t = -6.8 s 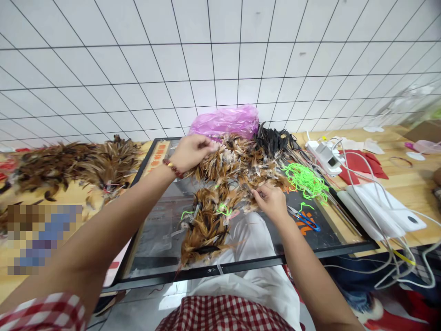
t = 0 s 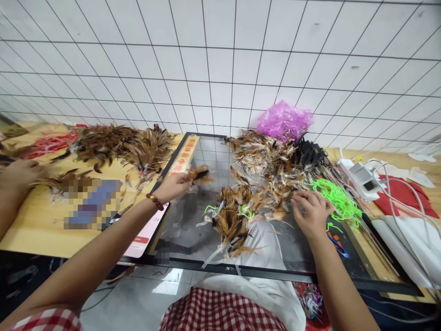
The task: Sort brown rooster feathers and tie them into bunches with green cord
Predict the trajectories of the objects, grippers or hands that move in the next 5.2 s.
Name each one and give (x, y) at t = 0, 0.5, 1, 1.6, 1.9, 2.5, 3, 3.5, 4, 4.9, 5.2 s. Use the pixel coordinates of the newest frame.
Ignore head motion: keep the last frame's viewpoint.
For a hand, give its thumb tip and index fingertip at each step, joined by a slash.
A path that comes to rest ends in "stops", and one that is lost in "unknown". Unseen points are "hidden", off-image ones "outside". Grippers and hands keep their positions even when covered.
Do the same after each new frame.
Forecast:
brown feather bunch: (198, 174) (186, 159) (189, 156) stops
feather bunch with green cord: (221, 200) (221, 200) (221, 200) (222, 199) (199, 154) (193, 162) stops
brown feather bunch: hidden hidden hidden hidden hidden (225, 217) (225, 216) (200, 159) (200, 163) hidden hidden
feather bunch with green cord: (243, 200) (243, 200) (243, 200) (243, 200) (243, 200) (243, 200) (243, 200) (243, 200) (243, 200) (206, 166) (208, 163)
left hand: (194, 184)/(190, 187) (181, 164)/(178, 162) (193, 179)/(188, 182) (214, 205)/(213, 206) (194, 167)/(192, 169) (183, 177)/(182, 178) (215, 216)/(214, 220) (198, 172)/(194, 175) (199, 176)/(195, 177) (204, 165)/(201, 167) (206, 161)/(204, 162)

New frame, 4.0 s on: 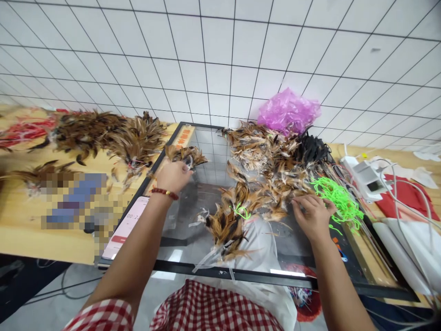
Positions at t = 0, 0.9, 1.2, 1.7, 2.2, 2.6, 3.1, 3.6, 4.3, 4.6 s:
feather bunch with green cord: (240, 198) (199, 161) (202, 158) (204, 163) stops
brown feather bunch: hidden hidden (237, 197) (236, 194) (235, 175) (158, 141) (169, 153) stops
left hand: (192, 171)/(188, 173) (197, 160)/(194, 162) (200, 155)/(198, 156) (227, 184)/(223, 188) (229, 183)/(227, 185) (160, 151)/(157, 151) (170, 166)/(167, 168) (161, 159)/(161, 156) (215, 196)/(213, 199) (230, 171)/(239, 171)

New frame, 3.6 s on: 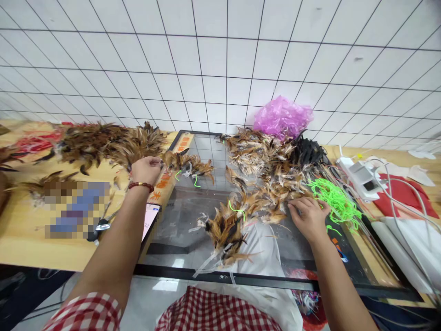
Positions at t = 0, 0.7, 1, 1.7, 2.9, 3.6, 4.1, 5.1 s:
brown feather bunch: hidden (226, 239) (226, 239) (228, 235) (184, 159) (179, 162) (179, 162) hidden
brown feather bunch: hidden (217, 222) (217, 222) (217, 222) (217, 222) (215, 219) (199, 203) (203, 168)
left hand: (163, 166)/(163, 164) (214, 201)/(213, 204) (229, 176)/(238, 176) (225, 246)/(218, 251) (186, 166)/(180, 168) (207, 208)/(206, 211) (202, 213)/(201, 210) (202, 174)/(201, 171)

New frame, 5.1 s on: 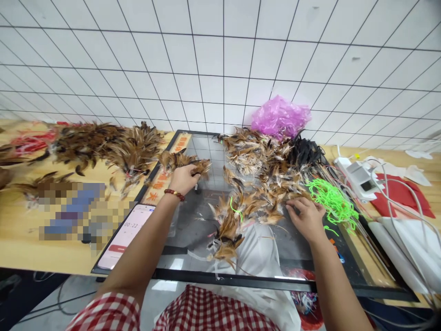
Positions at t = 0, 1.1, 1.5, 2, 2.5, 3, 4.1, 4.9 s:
brown feather bunch: (199, 168) (181, 164) (174, 163) hidden hidden hidden hidden hidden
brown feather bunch: hidden (191, 192) (196, 190) (190, 164) (186, 161) (179, 163) hidden hidden
brown feather bunch: (226, 248) (226, 248) (226, 248) (226, 248) (226, 248) (226, 248) (194, 184) (178, 165)

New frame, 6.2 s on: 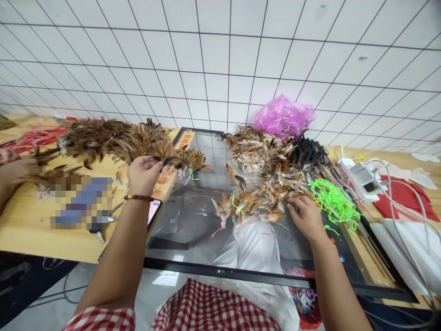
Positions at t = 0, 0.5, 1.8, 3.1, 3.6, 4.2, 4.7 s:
feather bunch with green cord: (197, 163) (197, 163) (204, 151) stops
brown feather bunch: (164, 152) (169, 160) hidden hidden hidden hidden hidden
feather bunch with pink cord: (223, 211) (223, 211) (223, 211) (182, 149) stops
brown feather bunch: hidden hidden (238, 211) (238, 211) (238, 211) (237, 212) (190, 166)
left hand: (166, 164)/(159, 162) (166, 170)/(164, 169) (198, 149)/(186, 138) (176, 157)/(175, 159) (178, 153)/(180, 148) (239, 228)/(229, 225) (180, 179)/(178, 180)

